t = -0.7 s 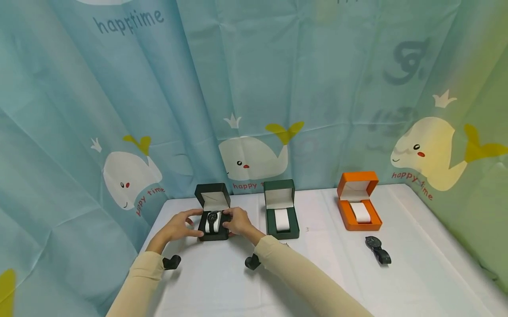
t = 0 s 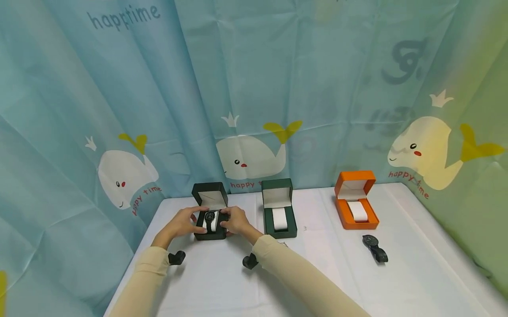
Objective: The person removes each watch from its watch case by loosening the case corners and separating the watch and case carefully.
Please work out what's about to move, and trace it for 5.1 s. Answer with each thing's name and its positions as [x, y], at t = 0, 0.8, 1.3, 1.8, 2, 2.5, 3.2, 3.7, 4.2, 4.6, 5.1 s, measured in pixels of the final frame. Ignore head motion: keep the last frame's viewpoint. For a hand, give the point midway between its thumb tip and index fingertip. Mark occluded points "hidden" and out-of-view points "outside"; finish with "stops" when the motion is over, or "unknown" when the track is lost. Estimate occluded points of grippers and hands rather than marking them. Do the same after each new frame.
white watch cushion: [211, 221] [211, 222] [211, 221] [211, 221] [211, 221] [211, 220] [209, 214] [212, 210] stops

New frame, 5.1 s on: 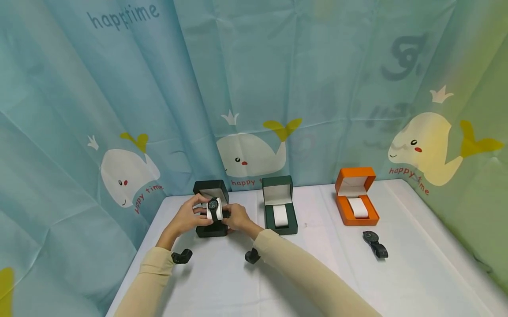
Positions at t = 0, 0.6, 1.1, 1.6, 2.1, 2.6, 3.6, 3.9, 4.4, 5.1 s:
black wristwatch: [213, 207] [212, 211] [214, 214] [215, 216] [216, 215] [217, 215] [219, 216] [220, 216] stops
white watch cushion: [214, 210] [214, 214] [215, 218] [216, 220] stops
left hand: [210, 213] [209, 218] [211, 221] [212, 223] stops

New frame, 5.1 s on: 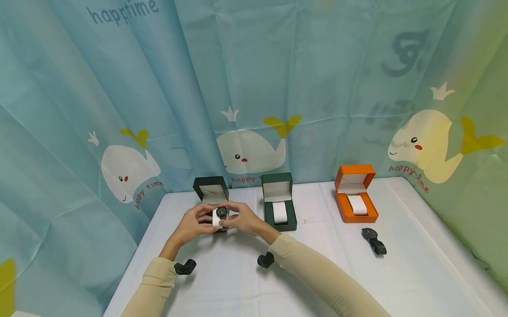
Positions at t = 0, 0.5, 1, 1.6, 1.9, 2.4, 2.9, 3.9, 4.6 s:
black wristwatch: [222, 214] [224, 214] [227, 212] [229, 211] [230, 212] [231, 214] [229, 214] [221, 226] [209, 240]
white watch cushion: [218, 217] [217, 218] [216, 220] [211, 220] [210, 220] [211, 220] [208, 216] [206, 206] [208, 205]
left hand: [215, 219] [215, 219] [214, 221] [209, 222] [207, 222] [207, 222] [206, 218] [202, 208] [204, 207]
right hand: [217, 216] [218, 215] [223, 214] [224, 211] [225, 211] [226, 213] [226, 213] [217, 225] [205, 240]

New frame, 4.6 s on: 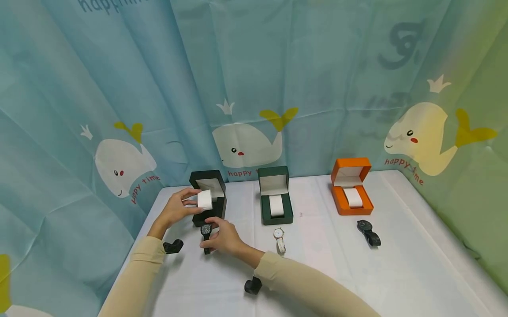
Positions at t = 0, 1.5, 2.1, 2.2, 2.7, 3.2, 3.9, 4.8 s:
right hand: [202, 234] [203, 242] [203, 242] [203, 242] [202, 240] [200, 237] [205, 234] [214, 230]

